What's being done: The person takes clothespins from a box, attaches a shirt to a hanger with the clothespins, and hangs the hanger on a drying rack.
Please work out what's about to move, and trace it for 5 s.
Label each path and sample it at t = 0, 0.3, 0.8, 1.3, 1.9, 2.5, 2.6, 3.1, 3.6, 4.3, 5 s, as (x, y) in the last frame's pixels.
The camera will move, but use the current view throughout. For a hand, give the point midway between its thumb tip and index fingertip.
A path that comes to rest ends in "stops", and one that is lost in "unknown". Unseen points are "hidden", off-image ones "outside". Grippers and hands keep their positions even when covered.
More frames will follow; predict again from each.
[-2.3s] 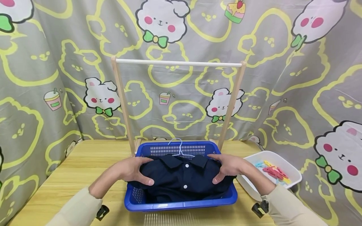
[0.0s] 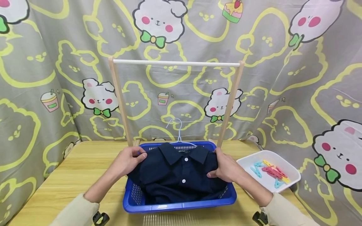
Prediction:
navy collared shirt: (179, 174) (179, 173) (179, 173) (179, 171) (179, 170) (179, 170) (180, 169) (181, 166) stops
light blue wire hanger: (179, 137) (179, 135) (179, 134) (178, 131) (178, 129) (178, 129) (178, 128) (181, 123) stops
left hand: (146, 157) (144, 156) (143, 155) (142, 153) (141, 151) (141, 151) (142, 151) (141, 147) (135, 144) (135, 148) (141, 151)
right hand: (211, 165) (211, 163) (210, 156) (215, 154) (213, 153) (214, 152) (215, 152) (220, 148) (220, 146) stops

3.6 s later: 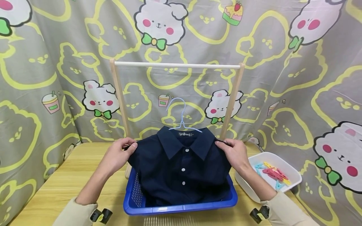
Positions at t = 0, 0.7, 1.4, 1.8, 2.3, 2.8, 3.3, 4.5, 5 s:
left hand: (136, 145) (135, 149) (142, 152) (143, 155) (139, 159) (140, 158) (136, 159) stops
right hand: (221, 148) (221, 147) (222, 146) (223, 147) (222, 147) (219, 147) (219, 147) (218, 142) (223, 136)

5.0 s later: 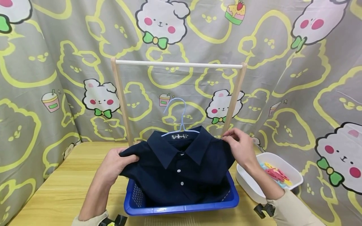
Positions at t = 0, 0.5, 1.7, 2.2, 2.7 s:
right hand: (225, 136) (238, 130) (255, 162) (256, 169) (257, 172)

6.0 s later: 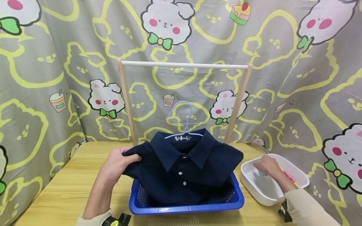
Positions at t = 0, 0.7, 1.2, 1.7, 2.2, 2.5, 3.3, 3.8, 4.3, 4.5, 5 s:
turquoise clothespin: (264, 173) (259, 168) (254, 161) (248, 154) (243, 146) (240, 141) (232, 136) (225, 133) (218, 133) (213, 133) (204, 133)
right hand: (261, 167) (257, 163) (253, 157) (248, 148) (241, 140) (237, 136) (229, 128) (222, 126) (214, 125) (211, 125) (204, 127)

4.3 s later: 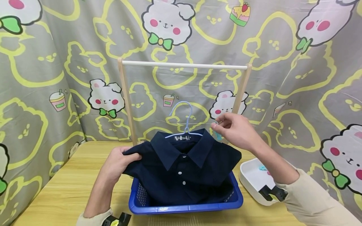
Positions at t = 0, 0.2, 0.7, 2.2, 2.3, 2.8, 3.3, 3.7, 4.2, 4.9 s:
light blue wire hanger: (187, 127) (187, 126) (188, 126) (188, 123) (187, 123) (188, 116) (189, 122) (188, 126) stops
turquoise clothespin: (218, 132) (213, 133) (204, 133) (173, 137) (171, 136) (161, 132) (154, 135) (150, 136) (150, 139) (150, 140)
right hand: (214, 125) (211, 125) (204, 127) (174, 133) (172, 133) (162, 129) (155, 131) (150, 133) (150, 135) (150, 137)

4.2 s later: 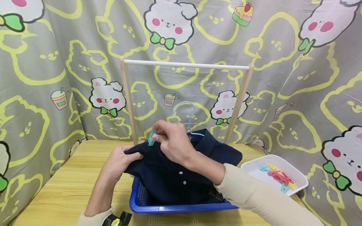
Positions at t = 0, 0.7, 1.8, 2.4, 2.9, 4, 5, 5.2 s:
right hand: (152, 135) (152, 137) (149, 139) (147, 138) (147, 138) (175, 136) (210, 128) (215, 127)

